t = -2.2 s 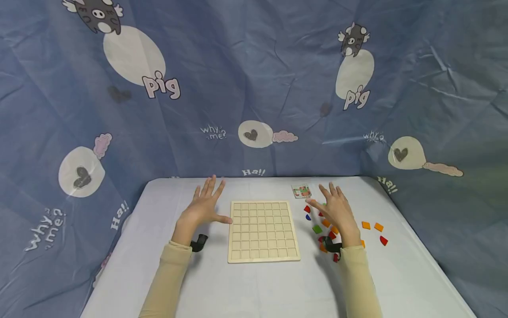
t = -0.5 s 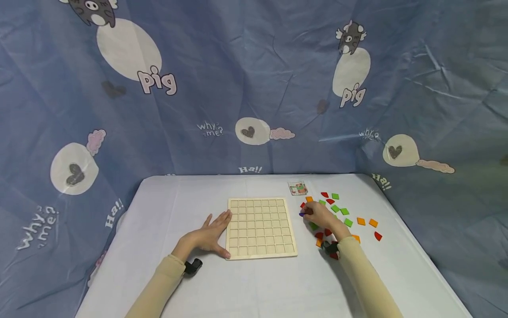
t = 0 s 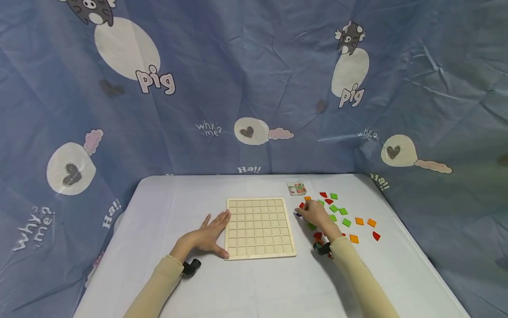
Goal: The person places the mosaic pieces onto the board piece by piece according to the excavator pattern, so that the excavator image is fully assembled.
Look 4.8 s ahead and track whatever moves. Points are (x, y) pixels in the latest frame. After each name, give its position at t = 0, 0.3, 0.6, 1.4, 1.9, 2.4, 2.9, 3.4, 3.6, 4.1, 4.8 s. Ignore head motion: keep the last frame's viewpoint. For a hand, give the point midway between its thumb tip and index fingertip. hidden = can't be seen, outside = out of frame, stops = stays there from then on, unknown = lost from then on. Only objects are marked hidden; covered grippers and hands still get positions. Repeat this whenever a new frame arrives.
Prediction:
blue mosaic piece: (298, 214) (299, 214) (300, 214) (302, 213) (301, 214) (286, 214) (283, 214) (283, 212) (283, 213) (282, 213) hidden
right hand: (294, 213) (294, 215) (293, 214) (295, 215) (294, 216) (279, 216) stops

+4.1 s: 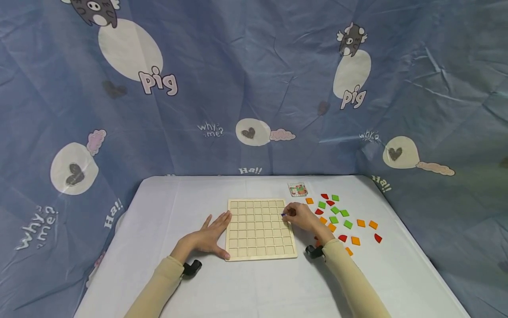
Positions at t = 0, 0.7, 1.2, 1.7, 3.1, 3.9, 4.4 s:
right hand: (278, 216) (278, 215) (279, 215) (279, 214) (293, 208) (304, 202) (305, 207)

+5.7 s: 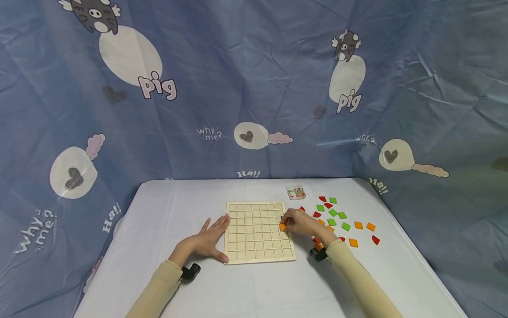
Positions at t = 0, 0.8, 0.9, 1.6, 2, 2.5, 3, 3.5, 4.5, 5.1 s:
green square mosaic piece: (320, 208) (320, 208) (320, 208) (320, 208) (321, 208) (320, 208) (291, 212) (274, 220) stops
right hand: (277, 227) (280, 222) (286, 218) (316, 207) (314, 209) (314, 211) (286, 214) (268, 222) (267, 221) (298, 218)

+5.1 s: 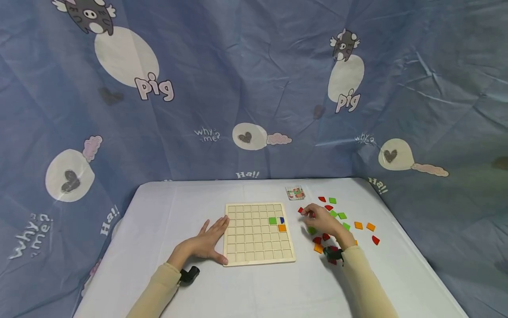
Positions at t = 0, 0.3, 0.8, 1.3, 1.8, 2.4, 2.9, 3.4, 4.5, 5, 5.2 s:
green square mosaic piece: hidden (330, 221) (331, 223) (323, 221) (287, 225) (273, 227) stops
green square mosaic piece: (346, 226) (346, 226) (346, 226) (346, 226) (346, 226) (346, 226) (346, 226) (346, 226) (345, 225) (325, 222) (308, 221)
right hand: (298, 218) (323, 220) (325, 222) (317, 222) (283, 226) (268, 228) (268, 230) (286, 221) (339, 227) (319, 223) (302, 222)

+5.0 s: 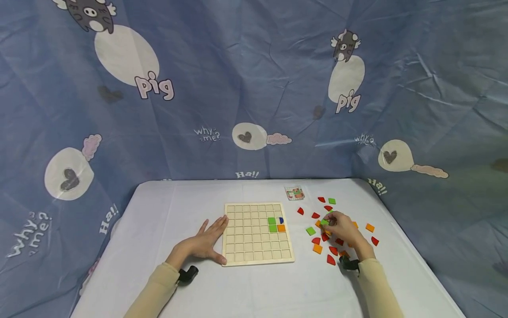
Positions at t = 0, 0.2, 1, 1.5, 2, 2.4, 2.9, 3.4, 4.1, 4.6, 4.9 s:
green square mosaic piece: (324, 223) (308, 221) (264, 229) stops
green square mosaic piece: (341, 216) (341, 216) (341, 216) (341, 216) (341, 216) (341, 216) (341, 216) (341, 217) (287, 224) (259, 228) (258, 229)
right hand: (318, 223) (302, 222) (259, 229) (258, 230) (265, 224) (306, 213) (334, 216) (336, 219) (282, 225) (254, 229) (252, 230)

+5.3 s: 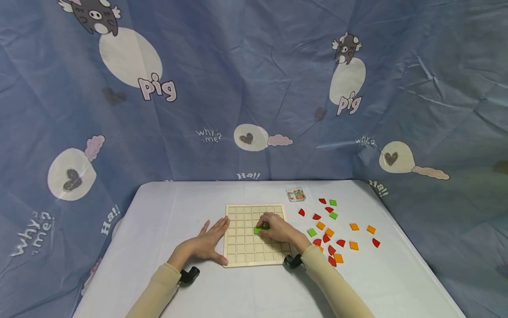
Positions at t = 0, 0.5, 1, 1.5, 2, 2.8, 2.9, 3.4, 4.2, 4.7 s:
green square mosaic piece: (333, 216) (333, 216) (333, 215) (333, 214) (322, 215) (263, 224) (261, 223) (257, 224) stops
right hand: (252, 231) (268, 218) (314, 213) (328, 216) (315, 216) (257, 224) (255, 224) (252, 223) (253, 220) (292, 208)

